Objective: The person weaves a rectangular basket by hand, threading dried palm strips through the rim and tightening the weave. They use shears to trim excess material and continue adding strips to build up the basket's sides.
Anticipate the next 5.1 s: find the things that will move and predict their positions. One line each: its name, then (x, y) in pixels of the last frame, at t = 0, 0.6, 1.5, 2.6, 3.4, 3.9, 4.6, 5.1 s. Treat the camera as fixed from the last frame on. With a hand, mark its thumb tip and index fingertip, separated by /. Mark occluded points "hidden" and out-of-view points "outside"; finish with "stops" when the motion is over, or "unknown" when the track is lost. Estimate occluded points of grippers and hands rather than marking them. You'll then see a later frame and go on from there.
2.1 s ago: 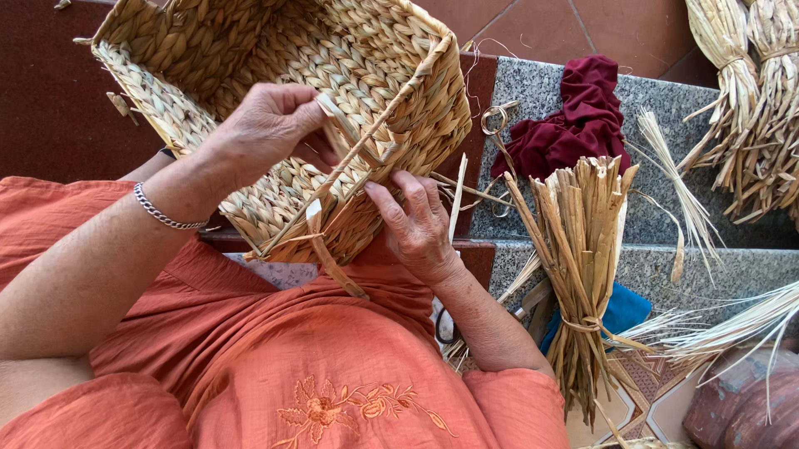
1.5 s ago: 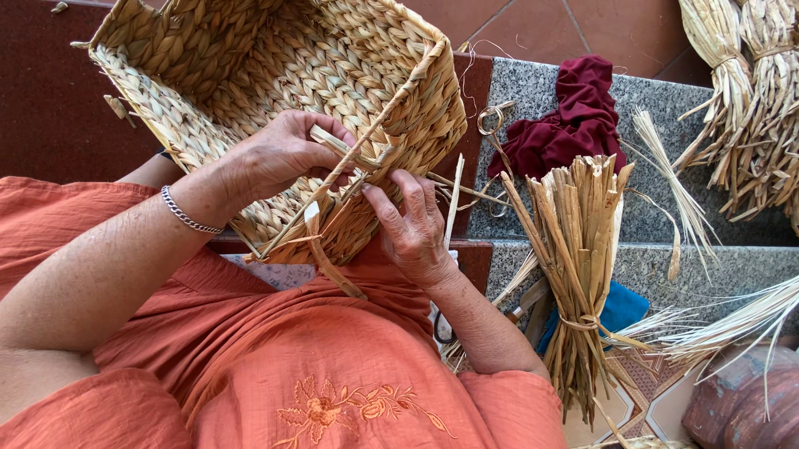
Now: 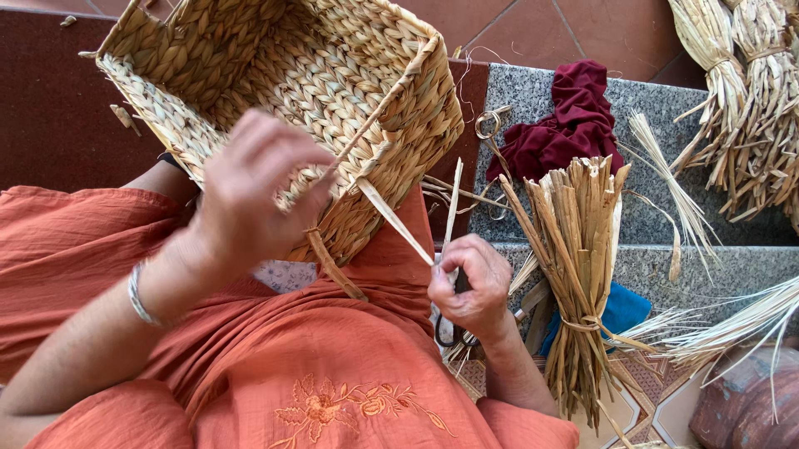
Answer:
dried palm strip: (397, 223) (368, 221) (333, 145) (320, 160) (324, 166) (336, 167) (390, 219) (377, 259)
left hand: (330, 173)/(324, 161) (370, 272)/(382, 237) (282, 106)/(305, 93) (300, 161)/(303, 132) (332, 175)/(338, 163) (350, 181)/(351, 175) (339, 182)/(350, 169) (352, 259)/(371, 226)
right hand: (446, 260)/(446, 267) (363, 175)/(358, 158) (369, 191)/(347, 161) (384, 200)/(364, 186) (379, 208)/(356, 187) (367, 208)/(369, 191) (417, 235)/(423, 238) (393, 296)/(405, 289)

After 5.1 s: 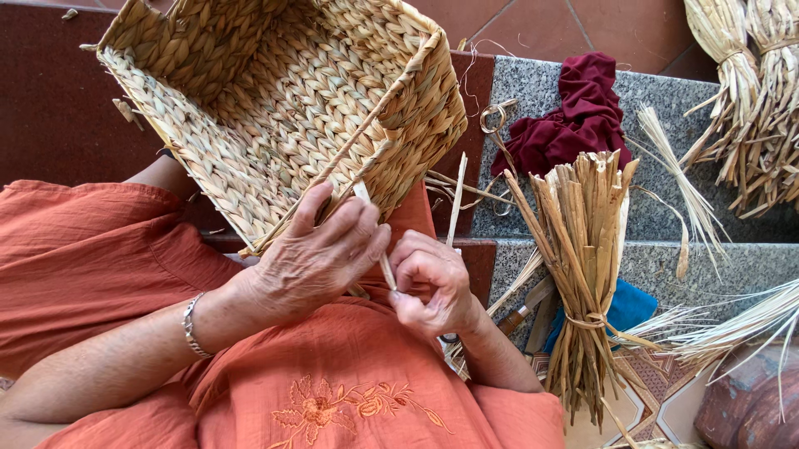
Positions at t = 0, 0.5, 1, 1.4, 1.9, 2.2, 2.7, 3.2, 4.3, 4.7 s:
dried palm strip: (382, 256) (331, 230) (335, 170) (353, 157) (308, 128) (333, 167) (335, 171) (342, 177) (368, 232) (362, 223)
left hand: (356, 256)/(376, 223) (339, 239)/(341, 212) (145, 55)/(169, 37) (349, 179)/(365, 151) (313, 134)/(307, 87) (299, 157)/(312, 148) (332, 174)/(343, 157) (352, 188)/(355, 175) (287, 186)/(277, 176) (351, 267)/(363, 226)
right hand: (398, 293)/(410, 286) (366, 192)/(367, 175) (358, 194)/(350, 171) (339, 201)/(355, 166) (377, 203)/(360, 193) (380, 204)/(359, 198) (377, 208)/(355, 194) (371, 216)/(357, 198) (396, 268)/(401, 269) (385, 218)/(382, 209)

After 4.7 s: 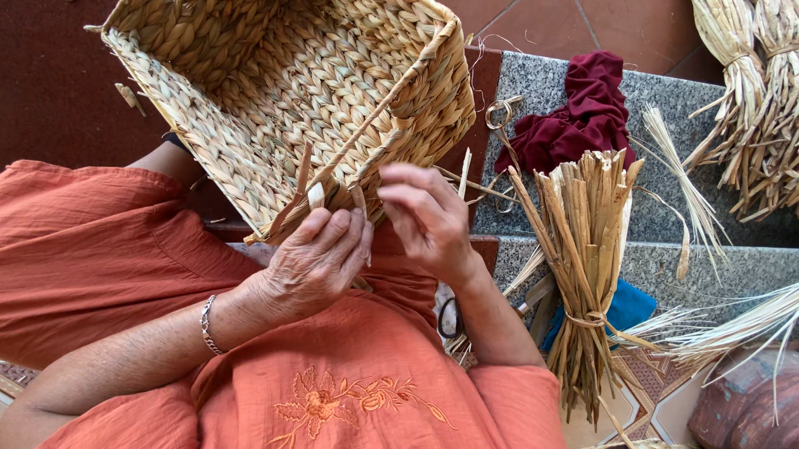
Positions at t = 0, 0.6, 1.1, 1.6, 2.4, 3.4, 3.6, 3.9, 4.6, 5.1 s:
dried palm strip: (362, 215) (362, 224) (329, 153) (350, 138) (336, 163) (350, 197) (353, 216) (353, 217) (351, 176) (345, 172)
left hand: (350, 259)/(363, 218) (355, 245)/(365, 224) (251, 63)/(286, 80) (348, 141)/(358, 129) (320, 154)/(327, 145) (335, 172)/(352, 154) (322, 170)/(344, 172) (331, 146)/(346, 176) (333, 163)/(357, 152) (333, 151)/(332, 157)
right hand: (385, 210)/(382, 201) (357, 187)/(350, 171) (362, 194)/(342, 176) (350, 194)/(344, 172) (369, 204)/(354, 191) (361, 208)/(368, 212) (370, 242)/(373, 240) (369, 246)/(369, 242) (363, 185)/(362, 176) (358, 179)/(366, 173)

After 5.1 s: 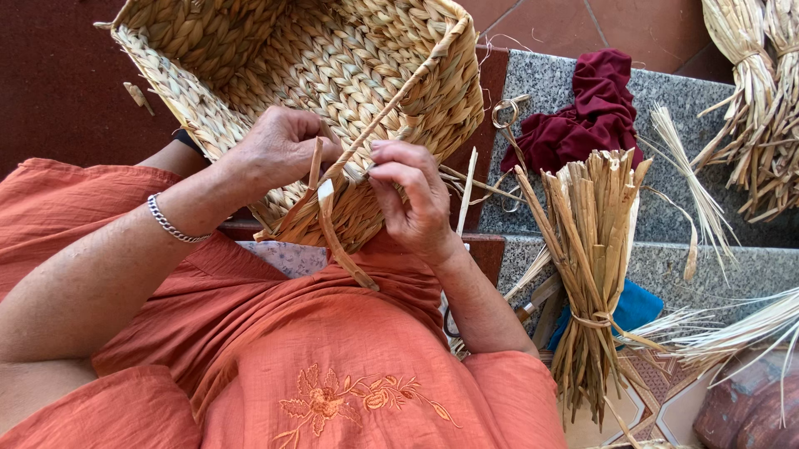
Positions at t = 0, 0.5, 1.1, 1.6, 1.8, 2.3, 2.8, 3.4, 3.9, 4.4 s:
dried palm strip: (352, 171) (324, 143) (342, 174) (337, 173) (341, 171) (338, 176) (351, 211) (358, 196) (367, 182) (368, 169)
left hand: (340, 150)/(339, 156) (309, 168)/(320, 167) (337, 170)/(346, 159) (335, 173)/(345, 165) (342, 172)/(352, 164) (333, 177)/(346, 169) (337, 201)/(343, 176) (347, 181)/(345, 166) (341, 187)/(353, 167) (355, 169)/(369, 157)
right hand: (366, 179)/(374, 173) (374, 208)/(360, 189) (371, 208)/(354, 188) (371, 208)/(352, 190) (376, 210)/(357, 190) (346, 198)/(359, 193) (362, 225)/(365, 216) (376, 230)/(373, 209) (379, 185)/(395, 164) (376, 176)/(380, 168)

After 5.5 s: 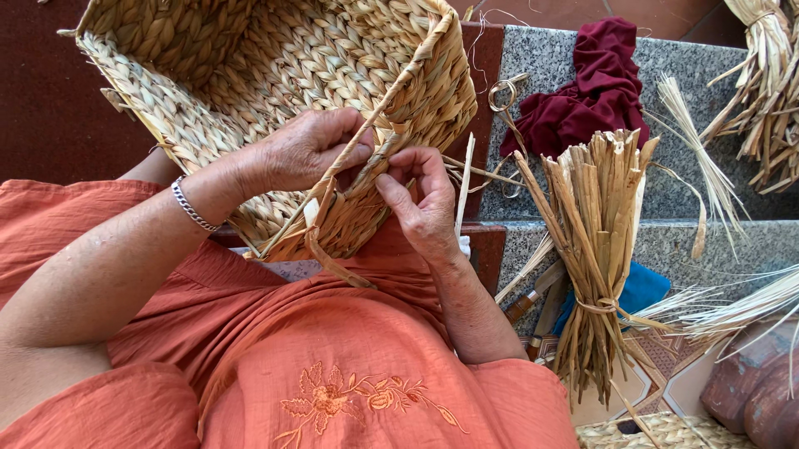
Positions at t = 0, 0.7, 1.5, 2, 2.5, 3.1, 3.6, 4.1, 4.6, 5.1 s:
woven rectangular basket: (282, 102) (287, 101) (295, 103) (307, 90) (300, 88) (216, 35) (207, 9) (206, 28) (208, 14) (191, 22)
black metal shears: hidden hidden hidden hidden (468, 317) (468, 317) (468, 317) (481, 310) (395, 303) (217, 322)
left hand: (370, 147)/(365, 153) (290, 150)/(327, 156) (322, 211)/(315, 185) (324, 178)/(325, 144) (222, 87)/(237, 117) (116, 117)/(117, 45) (147, 135)/(117, 34) (144, 128)/outside (269, 102)/(287, 82) (270, 130)/(271, 115)
right hand: (381, 179)/(396, 159) (380, 190)/(405, 164) (366, 195)/(369, 189) (383, 163)/(388, 170) (444, 161)/(446, 158) (477, 218)/(480, 213) (469, 264)/(491, 248) (477, 281)/(500, 261) (437, 227)/(462, 163) (394, 199)/(372, 127)

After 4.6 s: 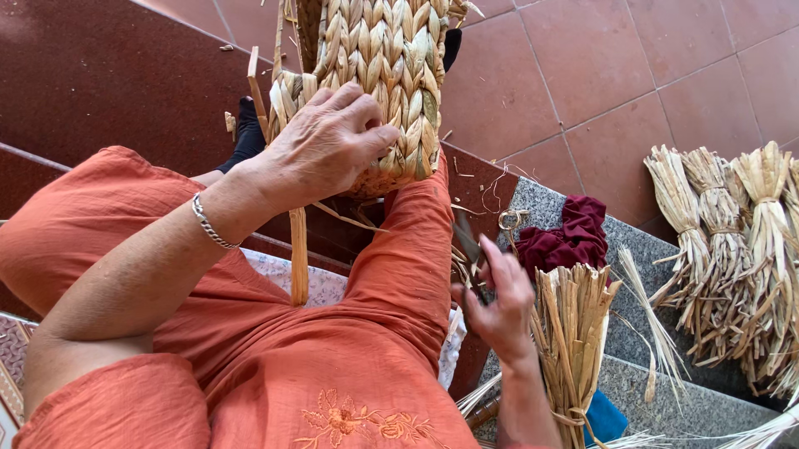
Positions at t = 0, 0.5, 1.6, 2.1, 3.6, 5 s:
woven rectangular basket: (368, 81) (363, 80) (367, 76) (367, 80) (358, 80) (348, 66)
black metal shears: (472, 262) (443, 176) (448, 189) (443, 175) (412, 180) (472, 199)
left hand: (373, 144)/(393, 136) (370, 159)/(376, 150) (333, 107)/(340, 108) (337, 138)/(335, 135) (334, 153)/(325, 147) (379, 162)/(405, 147)
right hand: (450, 285)/(483, 240) (432, 244)/(442, 181) (426, 235)/(436, 181) (439, 238)/(446, 182) (370, 232)/(382, 175) (384, 257)/(415, 199)

